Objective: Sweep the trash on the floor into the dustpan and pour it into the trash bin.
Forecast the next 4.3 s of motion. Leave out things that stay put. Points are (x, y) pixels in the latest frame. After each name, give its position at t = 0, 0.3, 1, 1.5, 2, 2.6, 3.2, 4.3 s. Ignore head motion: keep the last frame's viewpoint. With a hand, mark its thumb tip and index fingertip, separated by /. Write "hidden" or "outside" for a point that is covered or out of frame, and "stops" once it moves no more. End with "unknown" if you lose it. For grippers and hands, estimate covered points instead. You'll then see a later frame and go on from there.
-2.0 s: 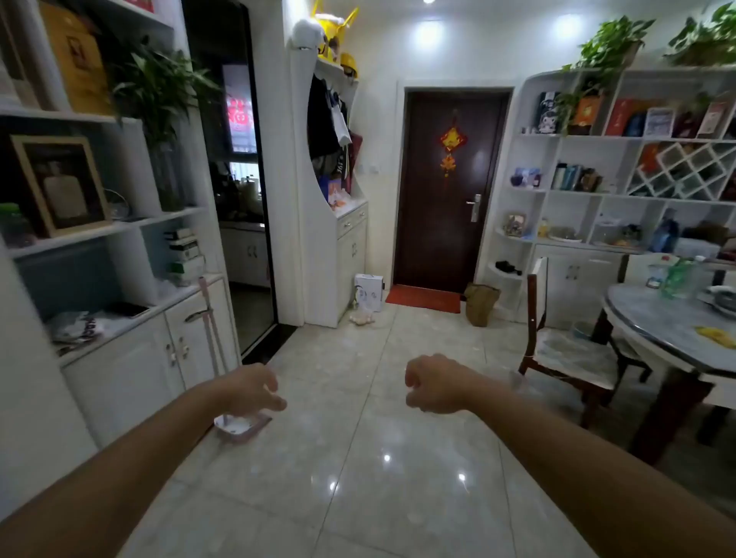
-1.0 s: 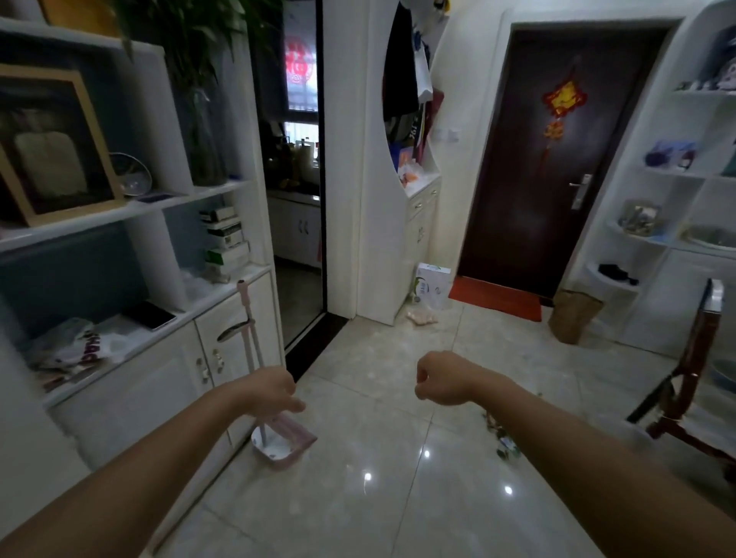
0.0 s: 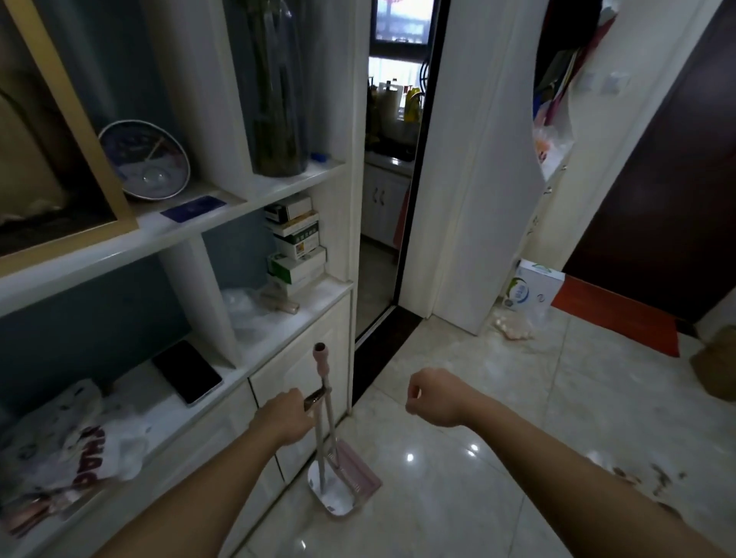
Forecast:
pink and white long-handled dustpan: (337, 481) (333, 444) (344, 415) (379, 443) (461, 474) outside (690, 526) outside
pink broom with metal handle: (329, 405) (329, 405) (363, 433) (406, 478) (492, 512) outside outside outside
left hand: (313, 415)/(299, 411) (323, 406)/(304, 397) (346, 433)/(344, 431) (388, 468)/(395, 450) (466, 505)/(470, 502) (566, 553)/outside (610, 491)/(613, 500) (694, 475)/(695, 483)
right hand: (408, 400)/(418, 403) (383, 396)/(392, 398) (375, 398)/(372, 406) (394, 441)/(392, 445) (495, 496)/(490, 495) outside outside outside

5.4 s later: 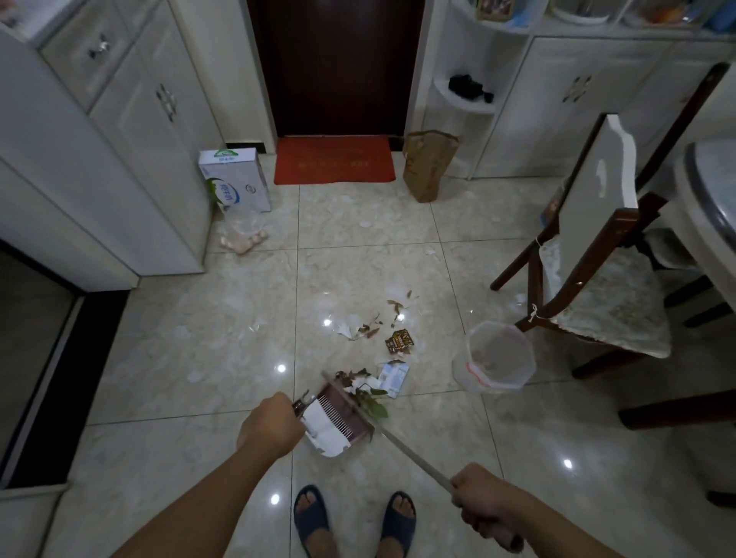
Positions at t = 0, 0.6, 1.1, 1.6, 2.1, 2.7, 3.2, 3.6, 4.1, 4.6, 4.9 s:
pink and white long-handled dustpan: (330, 422) (326, 419) (329, 416) (325, 419) (326, 420) (324, 427) (320, 432) (316, 419) (435, 376) (599, 388) (622, 399)
pink broom with metal handle: (414, 458) (434, 405) (408, 427) (407, 439) (400, 433) (393, 450) (390, 435) (394, 432) (520, 420) (701, 476) (711, 501)
clump of green leaves and scraps: (366, 394) (362, 397) (364, 406) (350, 418) (350, 413) (344, 420) (337, 429) (334, 417) (455, 375) (624, 390) (651, 405)
left hand: (296, 419)/(292, 419) (293, 419)/(289, 415) (294, 420)/(293, 420) (293, 419)/(290, 418) (293, 423)/(293, 423) (281, 442)/(286, 447) (290, 448)/(291, 452) (270, 444)/(275, 454) (353, 405)/(340, 401) (527, 402)/(514, 397) (569, 408)/(553, 397)
right hand: (461, 501)/(458, 503) (496, 446)/(488, 453) (452, 458)/(449, 458) (463, 475)/(455, 479) (451, 481)/(446, 481) (461, 527)/(451, 527) (441, 499)/(434, 506) (450, 519)/(425, 510) outside/(586, 557) outside outside

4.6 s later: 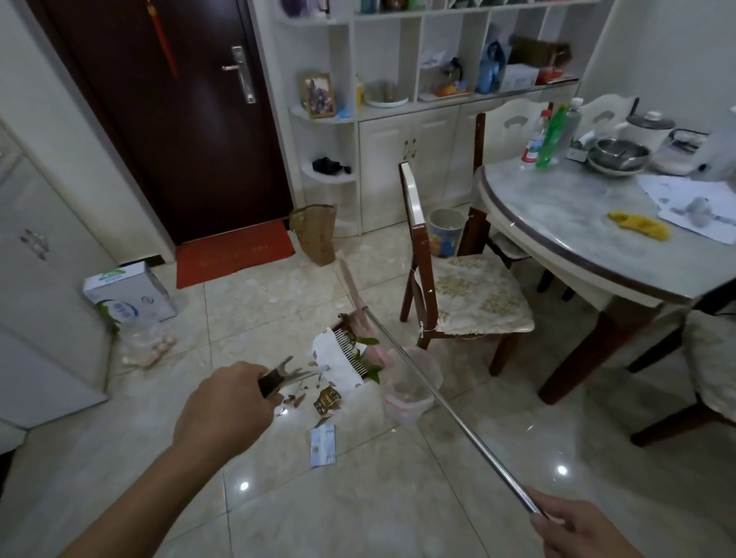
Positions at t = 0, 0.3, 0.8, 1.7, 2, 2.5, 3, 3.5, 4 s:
pink and white long-handled dustpan: (343, 357) (372, 360) (392, 361) (407, 357) (410, 361) (427, 366) (440, 374) (452, 376) (454, 370)
pink broom with metal handle: (439, 398) (458, 415) (478, 442) (478, 410) (482, 440) (494, 457) (492, 473) (503, 479) (501, 475)
clump of green leaves and scraps: (361, 352) (393, 357) (414, 370) (426, 369) (430, 374) (446, 375) (455, 388) (473, 395) (471, 393)
left hand: (283, 387)/(277, 387) (328, 381)/(320, 378) (361, 376)/(354, 374) (381, 381)/(378, 376) (383, 386)/(384, 375) (402, 403)/(400, 392) (420, 410)/(419, 399) (432, 421)/(429, 407) (423, 426)/(424, 421)
right hand: (524, 533)/(499, 502) (536, 553)/(517, 524) outside/(526, 549) (538, 513)/(516, 489) (543, 554)/(521, 526) outside outside outside outside

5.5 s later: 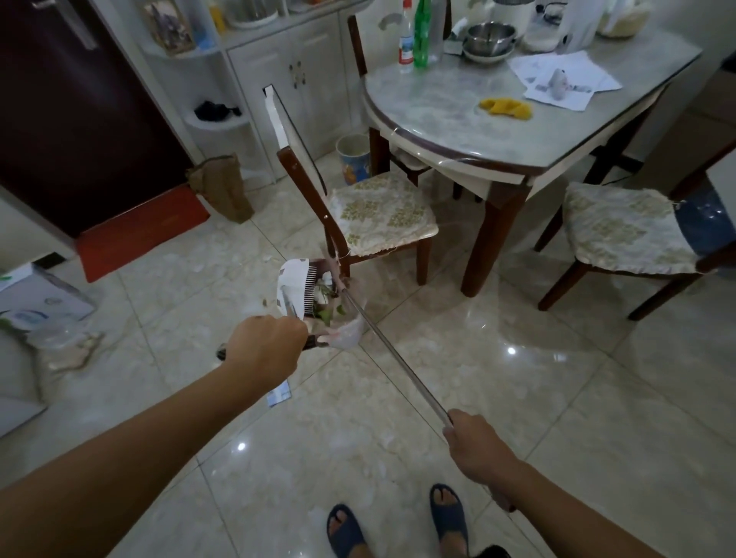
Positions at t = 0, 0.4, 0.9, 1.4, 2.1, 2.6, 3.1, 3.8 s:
pink and white long-handled dustpan: (304, 290) (337, 285) (351, 275) (347, 273) stops
pink broom with metal handle: (400, 362) (428, 355) (439, 357) (440, 359) (461, 362) (438, 365) (439, 350) (444, 343)
clump of green leaves and scraps: (327, 304) (356, 300) (370, 297) (365, 295) (370, 299) (343, 315) stops
left hand: (287, 336)/(289, 332) (327, 331)/(325, 329) (349, 351)/(345, 344) (340, 343)/(338, 338) (341, 340)/(338, 333) (342, 339)/(339, 331) (329, 335)/(328, 327) (326, 330)/(325, 327)
right hand: (449, 423)/(446, 429) (480, 408)/(466, 399) (490, 409)/(476, 391) (499, 418)/(479, 406) (526, 426)/(511, 397) (509, 404)/(491, 401) (506, 378)/(489, 376) (503, 367)/(497, 379)

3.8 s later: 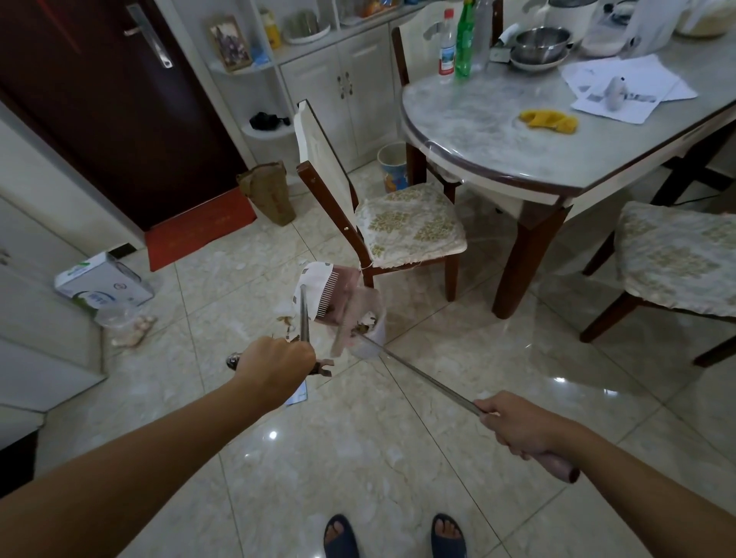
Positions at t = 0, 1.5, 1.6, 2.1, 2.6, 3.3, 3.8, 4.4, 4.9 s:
pink and white long-handled dustpan: (323, 292) (323, 294) (322, 295) (318, 302) (236, 324) (137, 425) (138, 417) (167, 373) (164, 369)
pink broom with metal handle: (423, 376) (409, 377) (413, 375) (422, 385) (372, 394) (248, 388) (229, 355) (258, 307) (237, 332)
blue and white paper packet: (298, 395) (298, 395) (298, 395) (298, 395) (298, 395) (298, 395) (298, 395) (298, 395) (200, 342)
brown patterned wrapper: (297, 346) (297, 346) (297, 346) (297, 346) (297, 346) (297, 346) (297, 346) (219, 313) (196, 332)
left hand: (296, 351)/(297, 348) (291, 353)/(294, 349) (295, 350)/(296, 345) (273, 345)/(276, 336) (131, 365)/(130, 366) (49, 466)/(46, 479) (58, 473)/(59, 480) (103, 429)/(104, 433) (121, 403)/(121, 405)
right hand: (483, 412)/(476, 423) (473, 405)/(462, 411) (477, 406)/(472, 417) (484, 417)/(476, 423) (431, 430)/(424, 438) (284, 417)/(290, 416) (272, 369)/(266, 370) (287, 319)/(281, 319) (268, 341)/(258, 337)

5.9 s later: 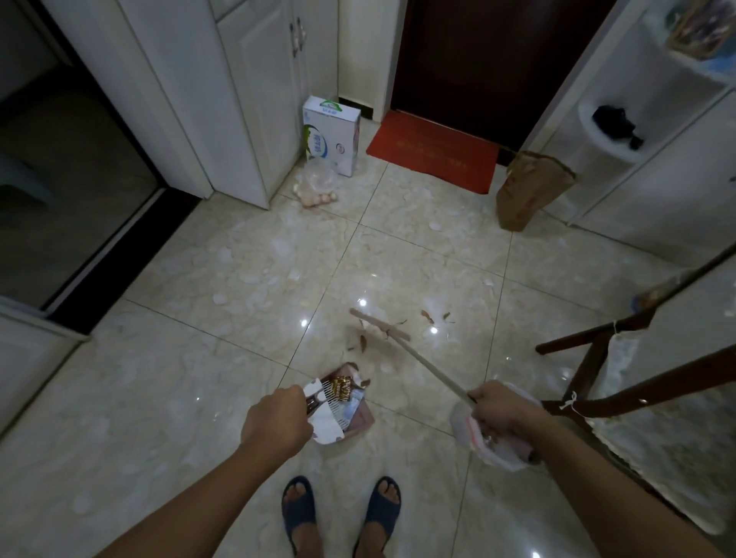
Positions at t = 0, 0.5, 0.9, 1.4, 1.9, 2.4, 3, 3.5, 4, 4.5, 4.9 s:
pink and white long-handled dustpan: (335, 407) (335, 394) (334, 408) (330, 419) (329, 426) (329, 429) (326, 434) (323, 437) (322, 435) (311, 436) (305, 439)
pink broom with metal handle: (437, 373) (398, 343) (422, 382) (416, 449) (428, 418) (404, 446) (438, 446) (390, 486) (400, 449) (393, 469) (400, 432)
blue and white paper packet: (350, 407) (350, 393) (350, 409) (349, 416) (342, 423) (342, 427) (339, 427) hidden hidden hidden hidden
brown patterned wrapper: (340, 389) (339, 387) (331, 396) (332, 395) (326, 399) (325, 399) (323, 403) hidden hidden hidden hidden
white paper scrap: (370, 329) (367, 316) (365, 371) (371, 382) (371, 382) (353, 417) (348, 416) (339, 413) (330, 409) (313, 411) (307, 408)
left hand: (302, 418)/(298, 410) (295, 419)/(295, 415) (272, 428)/(272, 425) (279, 427)/(275, 422) (281, 433)/(276, 429) (270, 440)/(268, 435) (281, 443)/(275, 439) (280, 448)/(275, 442) (278, 447)/(272, 442) (272, 451)/(266, 446) (241, 470)/(240, 470)
right hand: (483, 415)/(468, 416) (420, 367)/(423, 363) (455, 418)/(454, 413) (463, 498)/(446, 508) (485, 477)/(461, 460) (453, 492)/(445, 498) (491, 522)/(468, 521) outside (440, 494)/(429, 499) (448, 532)/(428, 524) (452, 485)/(434, 482)

